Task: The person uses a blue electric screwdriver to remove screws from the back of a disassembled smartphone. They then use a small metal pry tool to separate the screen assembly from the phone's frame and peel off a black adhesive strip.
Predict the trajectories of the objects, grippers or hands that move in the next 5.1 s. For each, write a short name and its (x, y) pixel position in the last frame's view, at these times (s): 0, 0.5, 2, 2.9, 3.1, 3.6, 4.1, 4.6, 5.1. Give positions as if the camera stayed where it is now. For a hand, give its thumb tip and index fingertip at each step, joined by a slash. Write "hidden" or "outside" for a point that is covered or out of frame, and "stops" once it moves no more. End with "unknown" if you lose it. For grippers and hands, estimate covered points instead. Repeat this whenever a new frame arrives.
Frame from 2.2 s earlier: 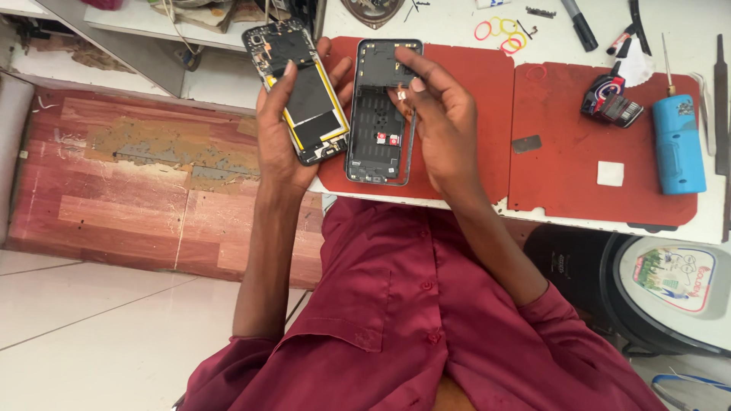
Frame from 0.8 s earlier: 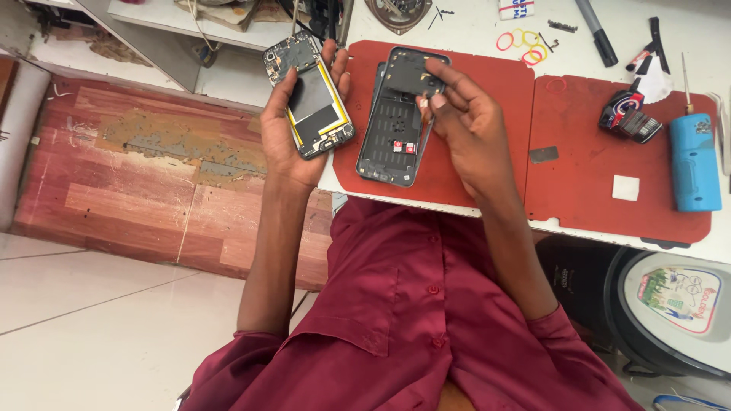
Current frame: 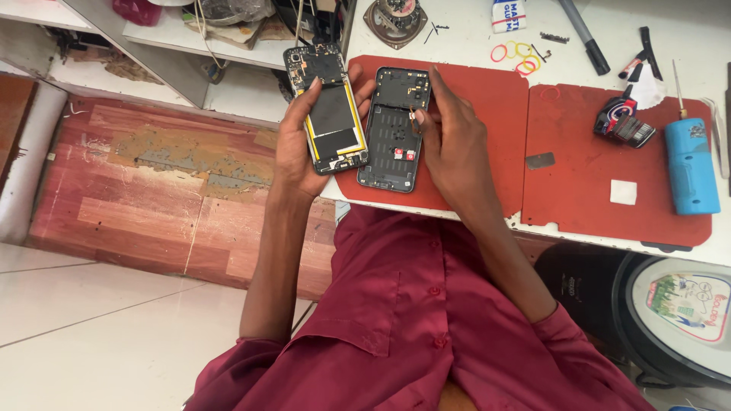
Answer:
opened smartphone with yellow-edged battery: (327, 110) (328, 111) (339, 119) (480, 164) (482, 167) (473, 157) (489, 169) stops
left hand: (314, 81)/(348, 68) (316, 82)/(351, 69) (285, 79)/(360, 59) (459, 117)/(509, 129) (471, 133)/(504, 138) (451, 121)/(493, 137) (502, 148)/(506, 134) (498, 132)/(508, 134) (497, 135)/(512, 141)
right hand: (419, 113)/(432, 69) (425, 116)/(434, 73) (456, 142)/(484, 108) (501, 146)/(521, 128) (528, 128)/(534, 132) (476, 172)/(499, 128) (543, 125)/(529, 108) (523, 132)/(531, 118) (531, 130)/(538, 130)

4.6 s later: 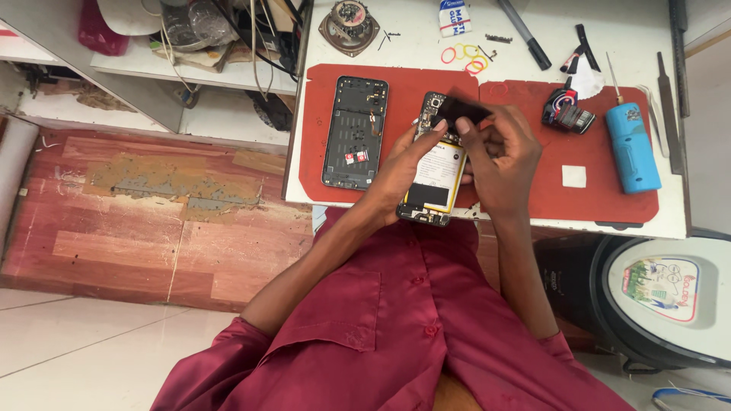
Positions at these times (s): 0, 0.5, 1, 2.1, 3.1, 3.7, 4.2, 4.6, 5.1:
opened smartphone with yellow-edged battery: (437, 160) (439, 163) (441, 173) (454, 188) (460, 190) (457, 188) (457, 188) (460, 188) (447, 185)
left hand: (441, 126)/(454, 128) (440, 128)/(458, 134) (457, 140)/(460, 144) (473, 177)/(471, 163) (469, 176)/(470, 160) (467, 176)/(465, 161) (467, 176)/(470, 159) (474, 169)/(466, 157) (433, 164)/(432, 153)
right hand: (464, 124)/(471, 111) (471, 121)/(479, 122) (472, 117)/(476, 105) stops

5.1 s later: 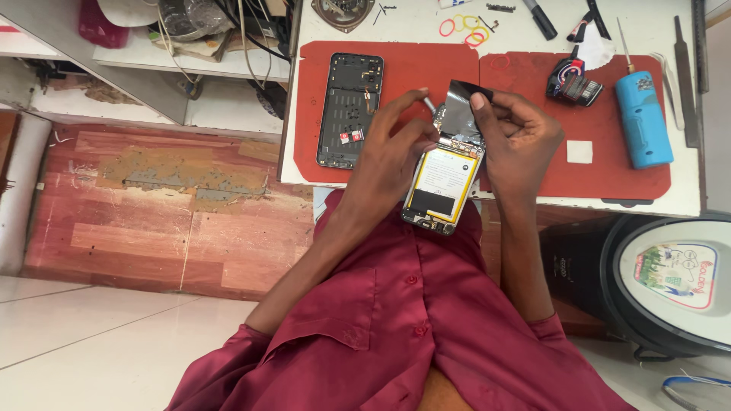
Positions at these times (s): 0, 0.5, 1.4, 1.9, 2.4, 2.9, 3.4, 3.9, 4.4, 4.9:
opened smartphone with yellow-edged battery: (447, 170) (447, 169) (445, 169) (444, 171) (464, 158) (466, 152) (464, 152) (466, 149) stops
left hand: (432, 149)/(430, 137) (435, 141)/(436, 126) (427, 156)/(431, 142) (429, 163)/(444, 146) (440, 180)/(441, 161) (442, 204)/(434, 183) (438, 214)/(433, 170) (434, 236)/(430, 207) (429, 213)/(418, 178) (416, 211)/(422, 187)
right hand: (477, 97)/(481, 93) (476, 98)/(481, 94) (475, 97)/(479, 92) (474, 100)/(477, 94) (505, 87)/(505, 85) (513, 89)/(512, 91) (511, 86)/(511, 86) (514, 86)/(514, 86) (520, 82)/(519, 85) (521, 81)/(522, 86)

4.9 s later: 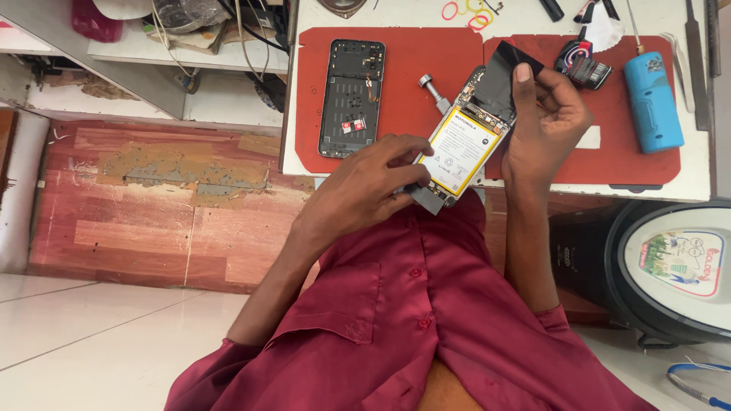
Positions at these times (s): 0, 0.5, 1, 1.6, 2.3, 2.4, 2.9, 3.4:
opened smartphone with yellow-edged battery: (466, 138) (467, 139) (468, 140) (465, 145) (413, 106) (397, 103) (445, 112) (452, 110)
small flat metal pry tool: hidden hidden hidden hidden (500, 114) (500, 114) (506, 128) (518, 105)
left hand: (415, 204)/(421, 180) (430, 174)/(431, 157) (429, 176)/(430, 159) (452, 203)/(452, 136) (440, 180)/(397, 40) (432, 176)/(378, 36) (471, 185)/(429, 39) (484, 176)/(425, 41)
right hand: (521, 70)/(522, 75) (519, 71)/(519, 74) (521, 72)/(521, 75) (512, 72)/(513, 74) (517, 53)/(528, 28) (508, 95)/(519, 66) (502, 132)/(512, 109) (522, 110)/(530, 93)

